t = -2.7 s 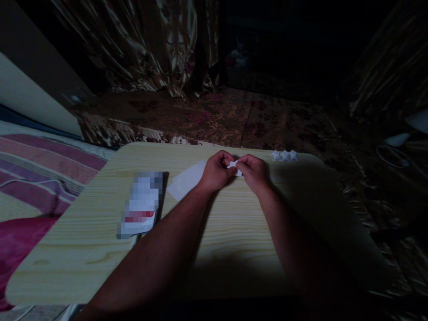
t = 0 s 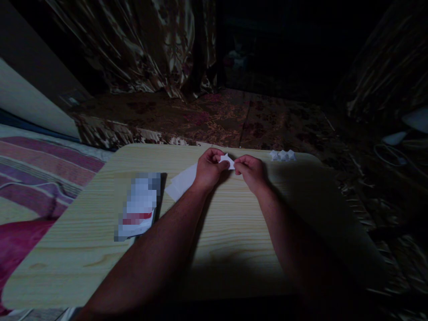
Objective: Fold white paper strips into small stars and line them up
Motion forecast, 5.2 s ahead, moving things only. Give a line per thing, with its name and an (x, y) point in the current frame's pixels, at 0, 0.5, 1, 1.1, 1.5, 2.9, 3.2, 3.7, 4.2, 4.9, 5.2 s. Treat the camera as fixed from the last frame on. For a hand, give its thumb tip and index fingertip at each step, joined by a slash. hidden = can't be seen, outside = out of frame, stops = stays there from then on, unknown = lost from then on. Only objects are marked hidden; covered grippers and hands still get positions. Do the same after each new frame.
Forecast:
left hand: (231, 164)/(223, 156) (230, 163)/(222, 156) (235, 167)/(231, 158) (236, 171)/(232, 159) (235, 171)/(231, 159) (236, 166)/(231, 160) (232, 164)/(231, 161) (229, 163)/(229, 161) (235, 163)/(229, 160) (232, 165)/(226, 154) (232, 164)/(225, 154)
right hand: (235, 165)/(234, 164) (239, 159)/(237, 161) (238, 158)/(239, 155) (235, 159)/(237, 157) (235, 161)/(237, 162) (234, 161)/(235, 158) (233, 162)/(235, 162) (235, 164)/(234, 161) (235, 163)/(233, 162) (236, 159)/(235, 156) (233, 162)/(235, 162)

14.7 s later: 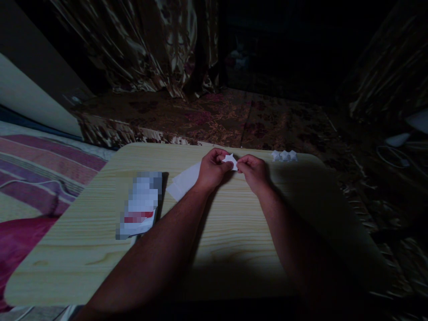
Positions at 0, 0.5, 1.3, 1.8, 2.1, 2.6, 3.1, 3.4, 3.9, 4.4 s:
right hand: (238, 164)/(238, 165) (238, 163)/(237, 164) (237, 163)/(237, 165) (238, 163)/(237, 163) (237, 163)/(238, 163) (238, 163)/(239, 163) (237, 163)/(240, 156) stops

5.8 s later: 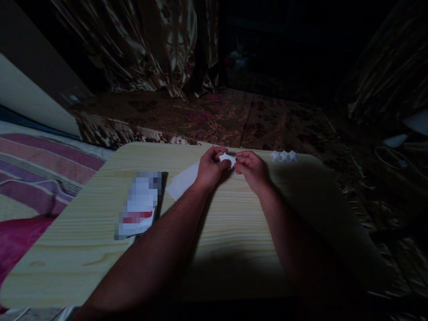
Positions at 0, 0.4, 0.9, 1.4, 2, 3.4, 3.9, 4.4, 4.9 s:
small white paper star: (228, 160) (232, 163) (231, 161) (233, 164) (234, 167) (235, 168) (235, 170) stops
left hand: (232, 161)/(226, 151) (232, 163)/(226, 156) (231, 161)/(225, 153) (234, 166)/(234, 157) (234, 165)/(231, 160) stops

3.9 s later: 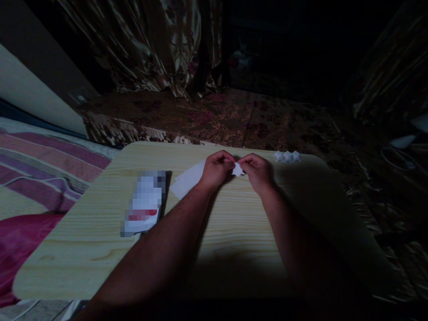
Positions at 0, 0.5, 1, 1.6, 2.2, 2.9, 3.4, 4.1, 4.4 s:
small white paper star: (238, 169) (236, 170) (236, 171) (237, 170) (236, 165) (234, 161) stops

